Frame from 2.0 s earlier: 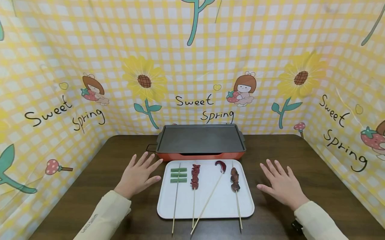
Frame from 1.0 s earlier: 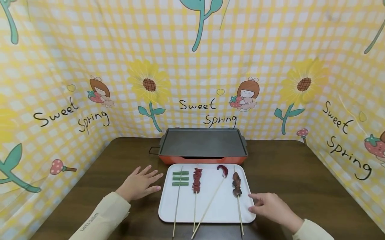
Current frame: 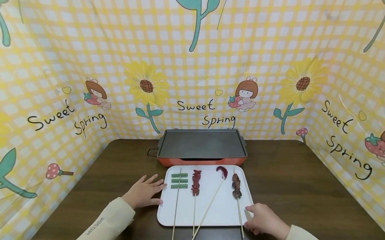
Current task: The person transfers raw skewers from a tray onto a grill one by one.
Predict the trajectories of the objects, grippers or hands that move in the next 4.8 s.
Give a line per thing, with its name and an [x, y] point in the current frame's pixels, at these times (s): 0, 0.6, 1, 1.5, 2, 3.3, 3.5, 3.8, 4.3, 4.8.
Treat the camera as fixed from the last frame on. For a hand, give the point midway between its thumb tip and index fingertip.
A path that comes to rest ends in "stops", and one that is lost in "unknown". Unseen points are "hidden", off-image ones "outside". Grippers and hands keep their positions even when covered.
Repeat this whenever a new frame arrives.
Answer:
brown meat skewer: [236, 189] [236, 189] [236, 189] [236, 188] [235, 186] [234, 163] [234, 157] [233, 149] [233, 138] [235, 134]
right hand: [237, 217] [228, 217] [232, 218] [237, 223] [239, 222] [233, 194] [232, 188] [230, 176] [226, 162] [226, 156]

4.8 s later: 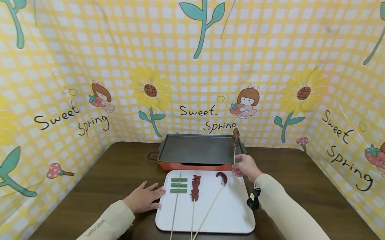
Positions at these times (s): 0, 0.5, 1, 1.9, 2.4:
brown meat skewer: [236, 139] [235, 145] [233, 146] [230, 148] [230, 148]
right hand: [226, 161] [225, 166] [225, 166] [225, 189] [205, 230]

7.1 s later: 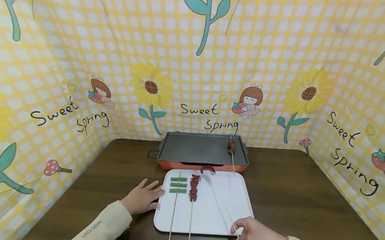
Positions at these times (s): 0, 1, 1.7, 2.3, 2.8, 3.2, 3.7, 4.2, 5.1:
purple squid tentacle skewer: [213, 173] [214, 143] [222, 133] [220, 134] [220, 137] [217, 139] [219, 143] stops
right hand: [228, 238] [218, 197] [215, 178] [209, 176] [206, 175] [204, 177] [205, 178] [206, 179] [204, 202]

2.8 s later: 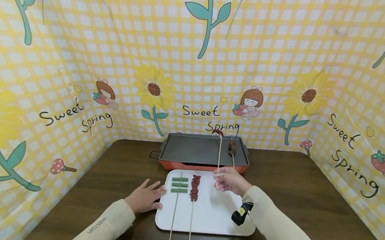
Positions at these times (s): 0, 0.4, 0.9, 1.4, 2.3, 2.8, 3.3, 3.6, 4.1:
right hand: [207, 175] [204, 177] [206, 178] [207, 179] [205, 202] [186, 221] [182, 222] [184, 225] [188, 231]

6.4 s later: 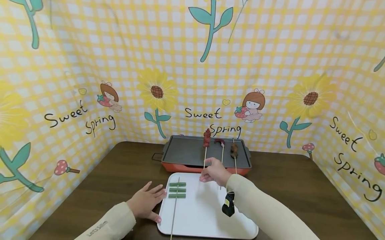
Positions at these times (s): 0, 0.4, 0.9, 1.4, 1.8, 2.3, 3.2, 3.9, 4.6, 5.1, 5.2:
right hand: [197, 166] [201, 165] [198, 164] [196, 166] [196, 166] [196, 168] [197, 168] [173, 222] unknown

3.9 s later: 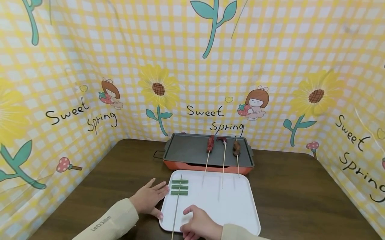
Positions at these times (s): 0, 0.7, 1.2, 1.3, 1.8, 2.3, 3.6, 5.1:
green bean skewer: [179, 192] [179, 192] [179, 192] [179, 192] [179, 192] [182, 188] [183, 153] [194, 131]

